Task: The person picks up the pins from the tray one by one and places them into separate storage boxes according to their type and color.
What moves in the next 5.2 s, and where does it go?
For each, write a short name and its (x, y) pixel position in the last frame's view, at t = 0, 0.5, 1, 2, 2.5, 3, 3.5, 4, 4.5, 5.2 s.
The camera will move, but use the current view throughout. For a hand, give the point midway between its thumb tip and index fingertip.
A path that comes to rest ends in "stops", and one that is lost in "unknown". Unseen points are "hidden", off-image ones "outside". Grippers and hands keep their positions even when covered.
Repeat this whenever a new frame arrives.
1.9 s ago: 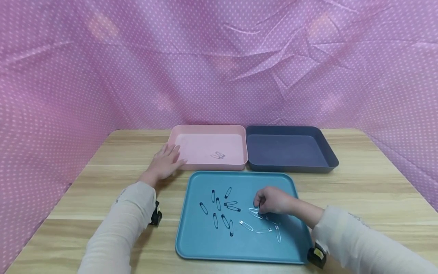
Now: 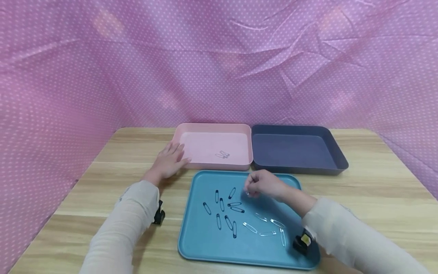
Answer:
silver safety pin: (247, 193) (237, 170) (232, 161) (224, 152) (221, 152) stops
right hand: (243, 188) (233, 168) (229, 157) (222, 147) (220, 150) (218, 151) (221, 149) (225, 150) (233, 153) (247, 174)

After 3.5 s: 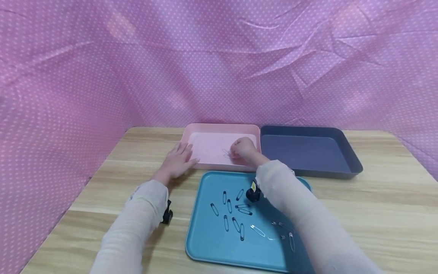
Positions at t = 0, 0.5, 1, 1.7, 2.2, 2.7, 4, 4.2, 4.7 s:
silver safety pin: (279, 225) (279, 225) (279, 225) (279, 225) (279, 225) (279, 225) (288, 230) (288, 229) (287, 221)
right hand: (229, 150) (233, 151) (241, 155) (255, 176) (268, 192) (278, 204) (282, 224) (282, 224) (280, 216)

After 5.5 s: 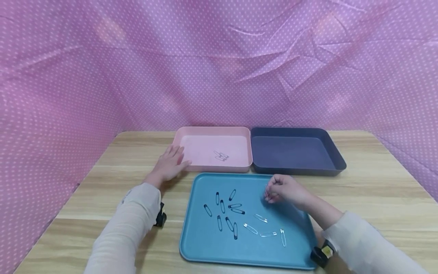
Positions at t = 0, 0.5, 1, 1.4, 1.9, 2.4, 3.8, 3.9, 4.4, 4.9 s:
silver safety pin: (268, 193) (256, 173) (247, 160) (242, 155) (230, 153) (226, 153) stops
right hand: (264, 189) (253, 171) (245, 159) (239, 151) (228, 146) (227, 147) (232, 148) (233, 150) (240, 161) (256, 178)

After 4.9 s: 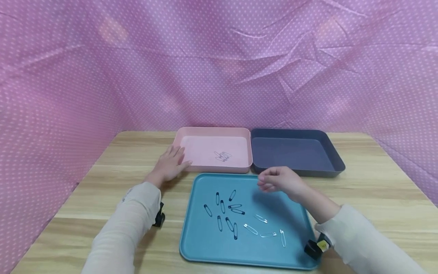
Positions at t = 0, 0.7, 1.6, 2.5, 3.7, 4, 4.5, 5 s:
silver safety pin: (283, 238) (283, 238) (283, 237) (285, 234) (265, 199) (256, 177) (239, 161) (231, 153)
right hand: (256, 179) (273, 212) (279, 238) (284, 235) (262, 194) (253, 177) (237, 161) (228, 151)

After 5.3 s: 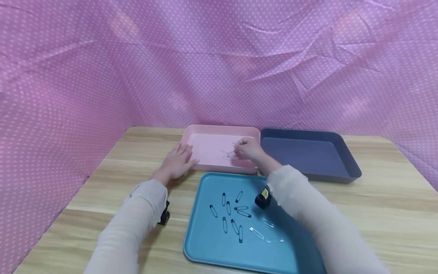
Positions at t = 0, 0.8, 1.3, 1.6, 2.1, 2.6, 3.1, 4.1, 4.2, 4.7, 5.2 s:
right hand: (232, 148) (235, 149) (235, 149) (235, 148) (241, 147) (250, 160) (259, 177) (269, 209) (269, 211) (266, 220) (267, 223)

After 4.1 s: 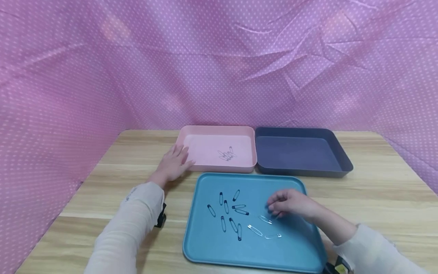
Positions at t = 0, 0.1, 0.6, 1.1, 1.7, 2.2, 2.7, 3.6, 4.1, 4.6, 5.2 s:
silver safety pin: (266, 219) (266, 219) (266, 219) (266, 221) (265, 223) (262, 222) (260, 210) (244, 170) (235, 158) (228, 152) (224, 154)
right hand: (265, 206) (265, 208) (263, 217) (264, 220) (263, 222) (263, 221) (256, 209) (241, 167) (233, 155) (225, 148) (223, 149)

